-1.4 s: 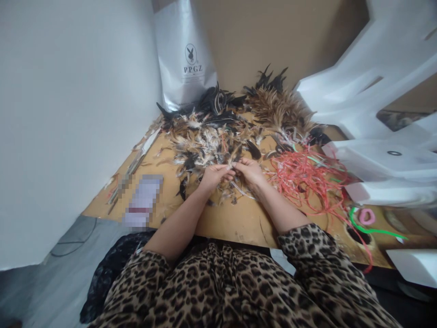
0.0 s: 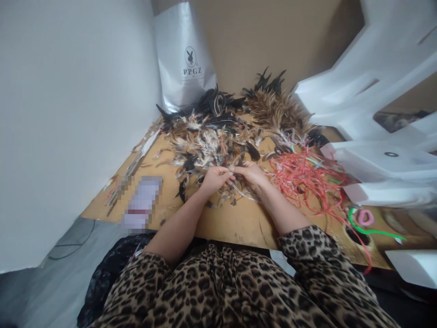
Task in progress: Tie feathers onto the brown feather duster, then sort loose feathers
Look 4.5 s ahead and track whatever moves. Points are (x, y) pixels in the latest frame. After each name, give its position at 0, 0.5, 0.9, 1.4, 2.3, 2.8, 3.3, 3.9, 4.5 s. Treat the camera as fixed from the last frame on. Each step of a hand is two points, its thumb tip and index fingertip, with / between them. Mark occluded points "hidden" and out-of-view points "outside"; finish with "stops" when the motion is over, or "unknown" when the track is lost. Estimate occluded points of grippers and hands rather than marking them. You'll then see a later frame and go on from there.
left hand: (235, 174)/(234, 177) (234, 173)/(235, 175) (234, 175)/(235, 179) (235, 171)/(235, 174) (233, 171)/(233, 173) (228, 168)/(229, 168) (227, 169)/(228, 169) (232, 173)/(232, 175) (232, 173)/(232, 176)

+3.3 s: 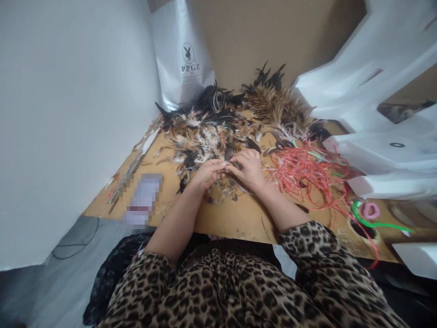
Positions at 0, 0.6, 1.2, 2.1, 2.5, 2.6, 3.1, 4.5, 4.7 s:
small bunch of brown feathers: (227, 159) (227, 156) (225, 156) (203, 147) (199, 147) (198, 147) (199, 146) (204, 145) (206, 145)
brown feather: hidden hidden hidden hidden hidden hidden (202, 114) (217, 147) (218, 143)
left hand: (227, 164)/(228, 164) (232, 167)/(232, 170) (233, 168)/(233, 171) (204, 149)/(203, 152) (200, 149)/(198, 151) (200, 149)/(198, 151) (201, 149)/(199, 152) (207, 151)/(206, 150) (209, 151)/(208, 151)
right hand: (227, 165)/(230, 163) (229, 159)/(233, 163) (228, 162)/(234, 164) (231, 143)/(234, 145) (205, 131)/(214, 132) (203, 135)/(213, 131) (211, 129)/(215, 129) (224, 159)/(226, 161) (224, 153)/(226, 155)

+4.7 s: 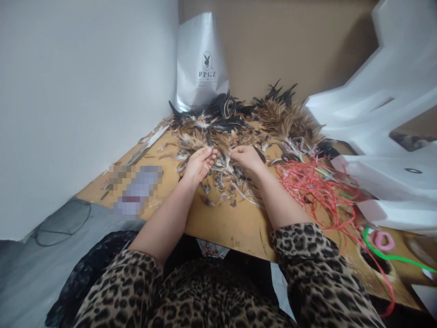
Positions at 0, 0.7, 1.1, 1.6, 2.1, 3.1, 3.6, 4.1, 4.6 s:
small bunch of brown feathers: (211, 143) (220, 150) (220, 147) (224, 149) (226, 149) (219, 149) (216, 148) (219, 145) (221, 146)
left hand: (214, 150)/(212, 149) (220, 156)/(219, 154) (217, 155)/(216, 152) (221, 155)/(222, 155) (225, 158)/(224, 160) (217, 152)/(218, 152) (218, 151)/(219, 152) (217, 151)/(217, 150) (219, 154)/(220, 153)
right hand: (229, 154)/(230, 157) (229, 144)/(234, 149) (224, 149)/(227, 152) (225, 149)/(230, 152) (225, 147)/(230, 152) (221, 159)/(217, 160) (214, 158)/(219, 162) (224, 150)/(228, 153) (225, 147)/(225, 150)

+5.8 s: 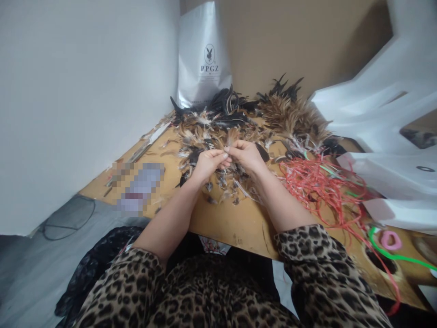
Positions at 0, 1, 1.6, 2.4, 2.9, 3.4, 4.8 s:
small bunch of brown feathers: (229, 143) (214, 140) (217, 140) (226, 145) (218, 140) (221, 143) (222, 143)
left hand: (230, 155)/(229, 157) (216, 147)/(217, 146) (219, 149)/(219, 148) (227, 156)/(228, 155) (220, 150)/(219, 149) (222, 151)/(222, 151) (225, 151)/(224, 153)
right hand: (225, 148)/(230, 152) (233, 151)/(232, 150) (236, 151)/(236, 153) (234, 147)/(232, 147) (234, 140)/(237, 142) (224, 148)/(225, 147) (226, 145)/(228, 145)

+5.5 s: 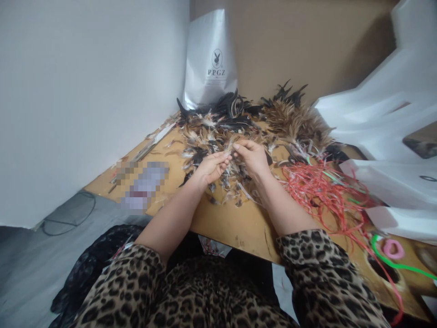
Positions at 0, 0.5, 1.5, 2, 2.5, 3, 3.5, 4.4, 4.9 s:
right hand: (234, 145)/(236, 147) (234, 146)/(237, 147) (239, 144)/(240, 145) (231, 146)/(232, 150) (230, 148)/(232, 150) (228, 149)/(229, 152) (228, 151)/(231, 154) (227, 158)/(226, 146) (227, 156)/(229, 146)

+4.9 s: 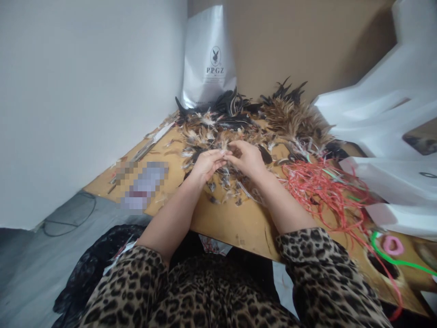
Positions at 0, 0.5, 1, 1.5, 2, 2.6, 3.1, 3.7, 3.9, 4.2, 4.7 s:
small bunch of brown feathers: (224, 144) (216, 140) (219, 140) (216, 143) (218, 141) (227, 145) stops
left hand: (226, 152)/(226, 151) (219, 146)/(220, 146) (221, 147)/(223, 147) (217, 150)/(218, 149) (220, 148)/(221, 146) (229, 153)/(230, 153) stops
right hand: (227, 155)/(228, 145) (241, 155)/(240, 157) (237, 154)/(237, 155) (232, 154)/(237, 152) (237, 144)/(239, 149) (231, 146)/(237, 152) (231, 148)/(238, 155) (234, 145)/(236, 146) (231, 147)/(235, 148) (231, 147)/(235, 150) (232, 149)/(239, 153)

